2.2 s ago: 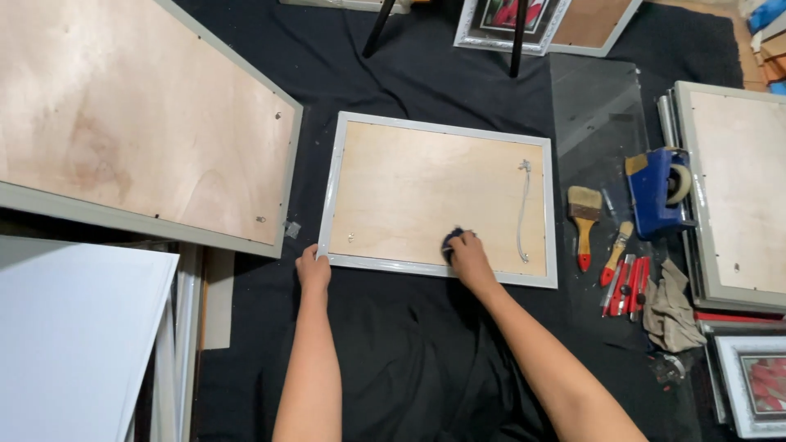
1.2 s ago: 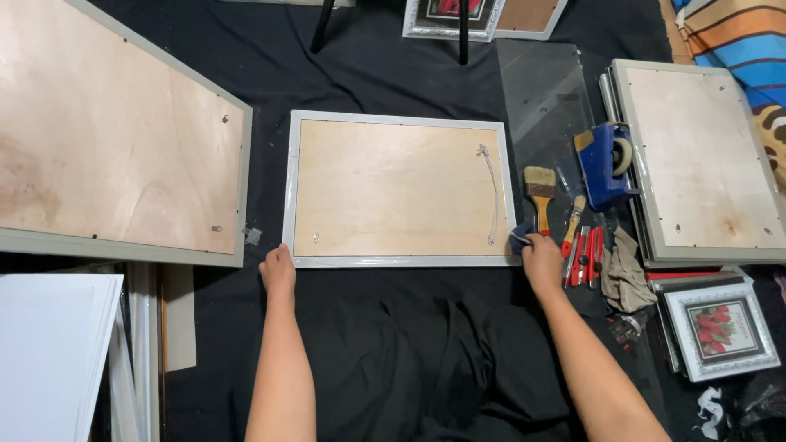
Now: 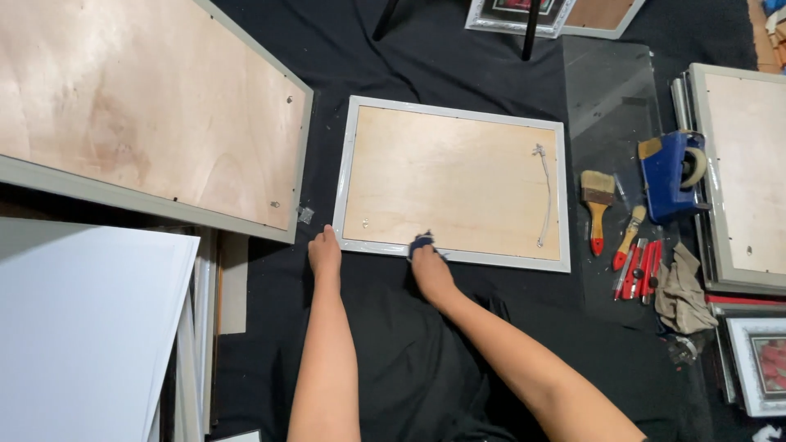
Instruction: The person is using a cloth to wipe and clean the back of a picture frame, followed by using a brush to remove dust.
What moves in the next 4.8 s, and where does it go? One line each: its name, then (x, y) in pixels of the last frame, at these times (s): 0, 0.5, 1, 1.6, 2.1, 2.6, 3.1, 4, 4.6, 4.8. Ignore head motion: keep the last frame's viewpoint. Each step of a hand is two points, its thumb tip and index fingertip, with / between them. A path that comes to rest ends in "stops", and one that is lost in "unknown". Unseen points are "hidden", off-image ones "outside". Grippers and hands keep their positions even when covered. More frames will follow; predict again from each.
dark blue cloth: (421, 244) (328, 219) (534, 217) (490, 181) (327, 171) (525, 177) (503, 172) (416, 155) (536, 171) (508, 174)
left hand: (327, 225)/(329, 235) (309, 222)/(330, 239) (335, 214)/(328, 218) (382, 232)/(340, 206) (380, 229)/(344, 204) (376, 225)/(338, 201) (380, 221)/(344, 200) (379, 221)/(347, 205) stops
right hand: (422, 258)/(422, 260) (340, 237)/(331, 230) (547, 235)/(541, 218) (481, 209)/(483, 187) (344, 188)/(327, 175) (541, 188)/(536, 175) (494, 194)/(498, 174) (433, 175)/(423, 153) (533, 193)/(539, 175) (503, 199)/(503, 179)

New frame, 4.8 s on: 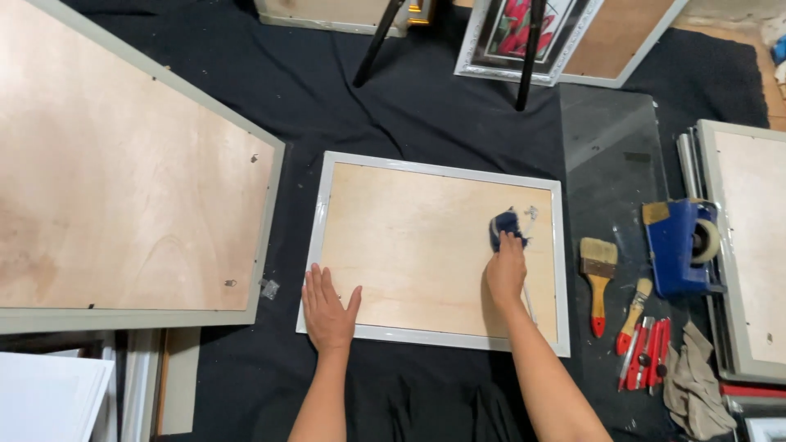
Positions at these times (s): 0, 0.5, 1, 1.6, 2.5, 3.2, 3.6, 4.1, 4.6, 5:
dark blue cloth: (506, 230) (303, 220) (375, 182) (538, 182) (323, 156) (555, 220) (434, 226) (365, 252) (567, 294) (403, 278)
left hand: (361, 287)/(326, 271) (360, 285)/(326, 268) (358, 286)/(327, 269) (358, 288)/(329, 270) (359, 286)/(329, 268) (354, 291)/(326, 274) (357, 287)/(329, 271) (319, 304)/(303, 294) (302, 320)/(296, 311) (298, 312)/(296, 310)
right hand: (501, 257)/(501, 234) (323, 236)/(307, 219) (390, 197)/(377, 181) (542, 191)/(538, 181) (330, 154)/(321, 144) (558, 243)/(558, 221) (429, 251)/(425, 231) (386, 273)/(366, 261) (552, 311)/(557, 294) (397, 311)/(386, 293)

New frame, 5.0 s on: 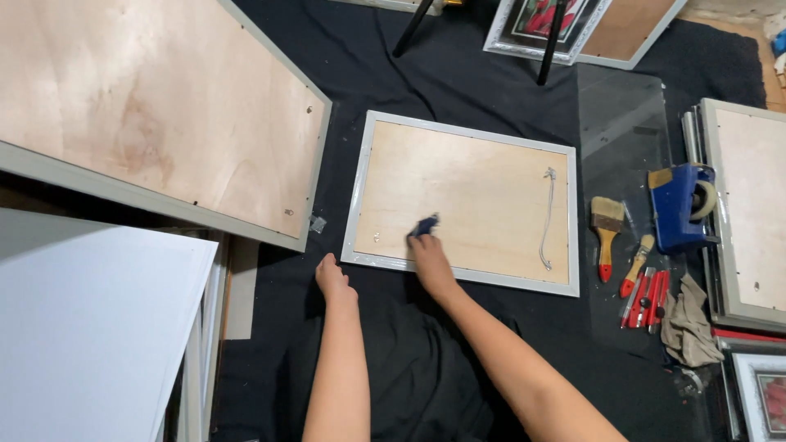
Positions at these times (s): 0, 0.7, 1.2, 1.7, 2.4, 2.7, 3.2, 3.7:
dark blue cloth: (424, 228) (429, 269) (580, 284) (603, 288) (622, 301) hidden hidden hidden
wide paintbrush with red-tipped handle: (605, 232) (605, 232) (605, 232) (605, 232) (605, 232) (599, 230) (578, 277) (584, 119)
left hand: (330, 252)/(326, 254) (328, 242)/(330, 247) (334, 245)/(324, 249) (347, 248)/(326, 248) (353, 244)/(325, 239) (410, 259)/(382, 224) (453, 257)/(450, 234) (446, 262)/(445, 234)
right hand: (418, 254)/(409, 238) (444, 287)/(434, 281) (586, 298)/(584, 282) (607, 302)/(615, 284) (576, 264)/(599, 259) (597, 260)/(610, 252) (581, 255)/(594, 251) (603, 113)/(611, 108)

